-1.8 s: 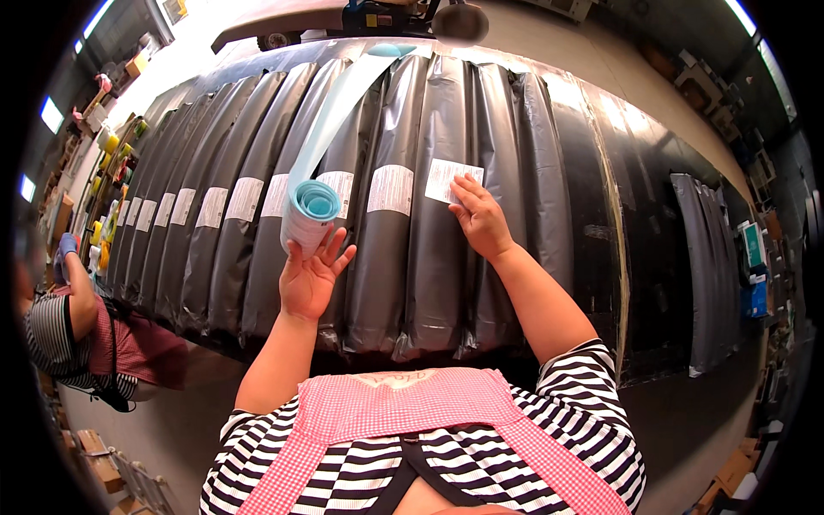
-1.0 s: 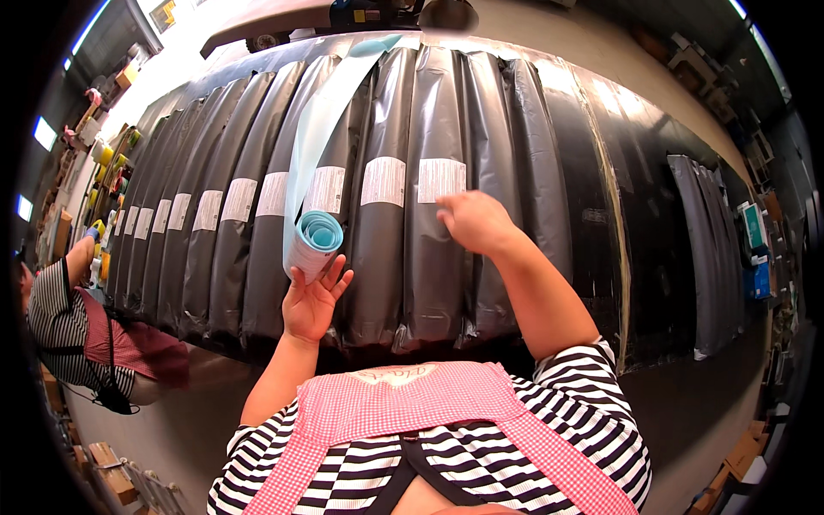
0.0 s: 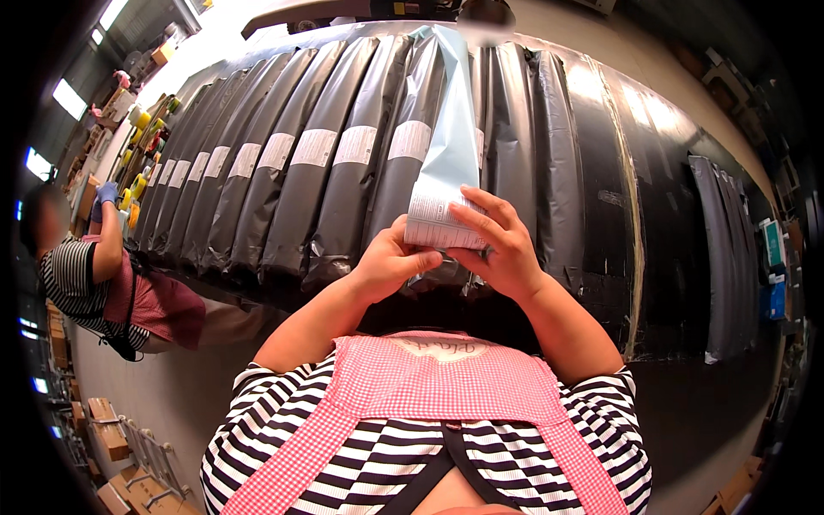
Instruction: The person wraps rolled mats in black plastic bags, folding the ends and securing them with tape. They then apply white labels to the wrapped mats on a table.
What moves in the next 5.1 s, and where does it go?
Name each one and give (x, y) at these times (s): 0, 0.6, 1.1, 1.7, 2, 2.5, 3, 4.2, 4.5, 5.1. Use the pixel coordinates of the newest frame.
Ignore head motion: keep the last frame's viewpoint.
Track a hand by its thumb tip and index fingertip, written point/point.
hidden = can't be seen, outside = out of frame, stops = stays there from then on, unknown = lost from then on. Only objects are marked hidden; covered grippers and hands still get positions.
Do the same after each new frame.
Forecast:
roll of white labels on blue backing: (445, 221) (443, 228) (394, 225) (388, 233) (399, 225) (479, 219) (537, 220) (449, 226) (457, 219) (475, 226)
long light blue backing paper strip: (453, 109) (456, 116) (467, 110) (448, 101) (458, 103) (505, 113) (533, 121) (505, 121) (515, 118) (532, 118)
white printed label: hidden (446, 217) (550, 118) (522, 150) stops
white printed label: hidden hidden hidden hidden hidden hidden (515, 212) (565, 160) stops
left hand: (432, 251)/(439, 235) (434, 257)/(442, 241) (380, 245)/(385, 238) (375, 252)/(380, 246) (382, 244)/(389, 237) (456, 208)/(468, 205) (530, 253)/(538, 239) (440, 246)/(441, 240) (447, 241)/(448, 234) (461, 247)/(465, 238)
right hand: (457, 251)/(451, 213) (466, 228)/(467, 221) (554, 129)/(553, 115) (523, 187)/(516, 173) (488, 172)/(486, 148) (499, 270)/(485, 249) (552, 244)/(559, 221) (572, 199)/(565, 190) (542, 161)/(542, 144) (550, 181)/(576, 166)

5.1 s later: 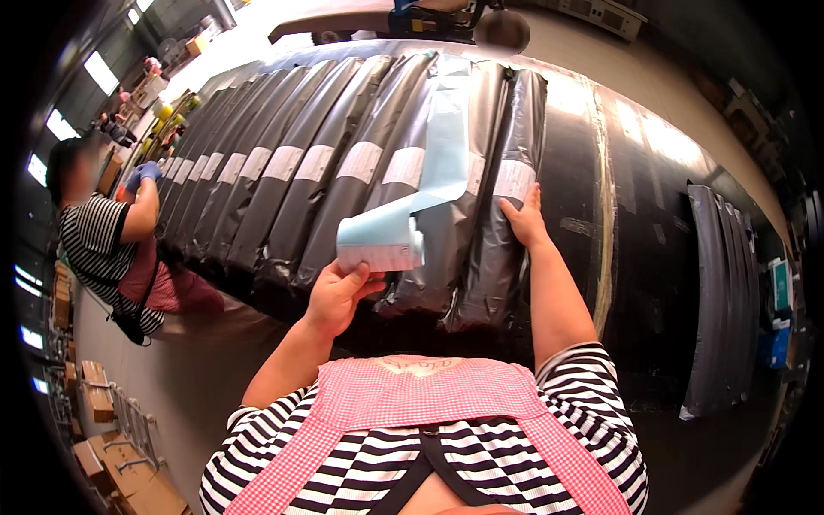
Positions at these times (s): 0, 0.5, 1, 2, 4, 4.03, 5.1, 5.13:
roll of white labels on blue backing: (380, 245) (364, 339) (331, 386) (347, 369) (509, 381) (515, 378) (694, 393) (695, 393)
long light blue backing paper strip: (447, 135) (407, 195) (366, 262) (580, 329) hidden hidden hidden hidden
left hand: (360, 263)/(371, 255) (359, 335)/(366, 325) (319, 370)/(335, 368) (330, 349)/(346, 356) (494, 370)/(501, 361) (500, 365)/(508, 360) (685, 405)/(683, 395) (686, 407)/(685, 397)
right hand: (500, 202)/(536, 186) (389, 321)/(378, 284) (327, 373)/(340, 372) (527, 474)/(529, 476) (513, 410)/(511, 406) (521, 413)/(520, 408) (691, 411)/(705, 395) (693, 411)/(706, 396)

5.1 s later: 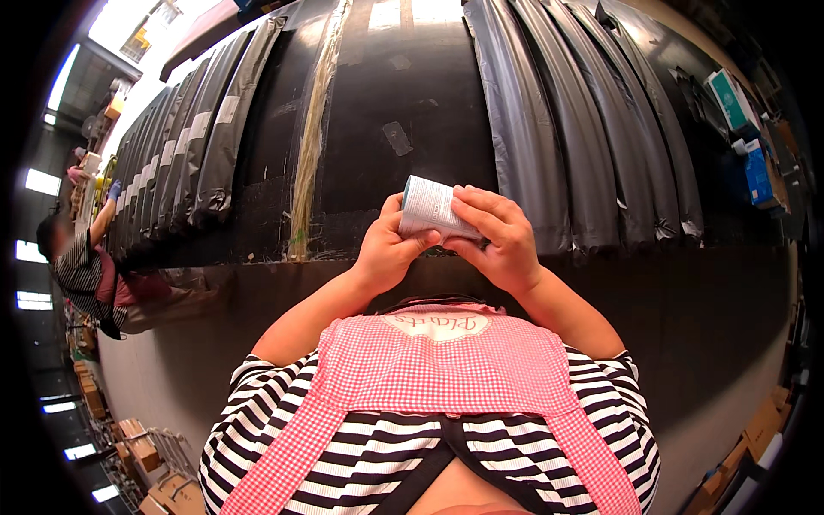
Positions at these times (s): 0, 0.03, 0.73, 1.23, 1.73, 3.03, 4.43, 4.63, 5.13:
roll of white labels on blue backing: (439, 211) (441, 210) (473, 270) (470, 234) (463, 203) (523, 162) (491, 189) (493, 182) (552, 160)
white printed label: (435, 205) (437, 204) (521, 159) (520, 103) stops
white printed label: hidden hidden hidden hidden hidden (541, 142) (575, 98) stops
left hand: (435, 235)/(438, 222) (439, 237)/(440, 223) (464, 299)/(461, 284) (472, 251)/(454, 237) (460, 222)/(448, 209) (524, 180)/(520, 170) (486, 204)/(481, 199) (482, 189)/(478, 180) (541, 192)/(542, 182)
right hand: (450, 243)/(455, 207) (454, 242)/(459, 209) (549, 127)/(540, 138) (526, 122)/(520, 106) (507, 113)/(502, 97) (539, 189)/(537, 154) (548, 124)/(540, 100) (560, 177)/(548, 159) (568, 194)/(572, 150)

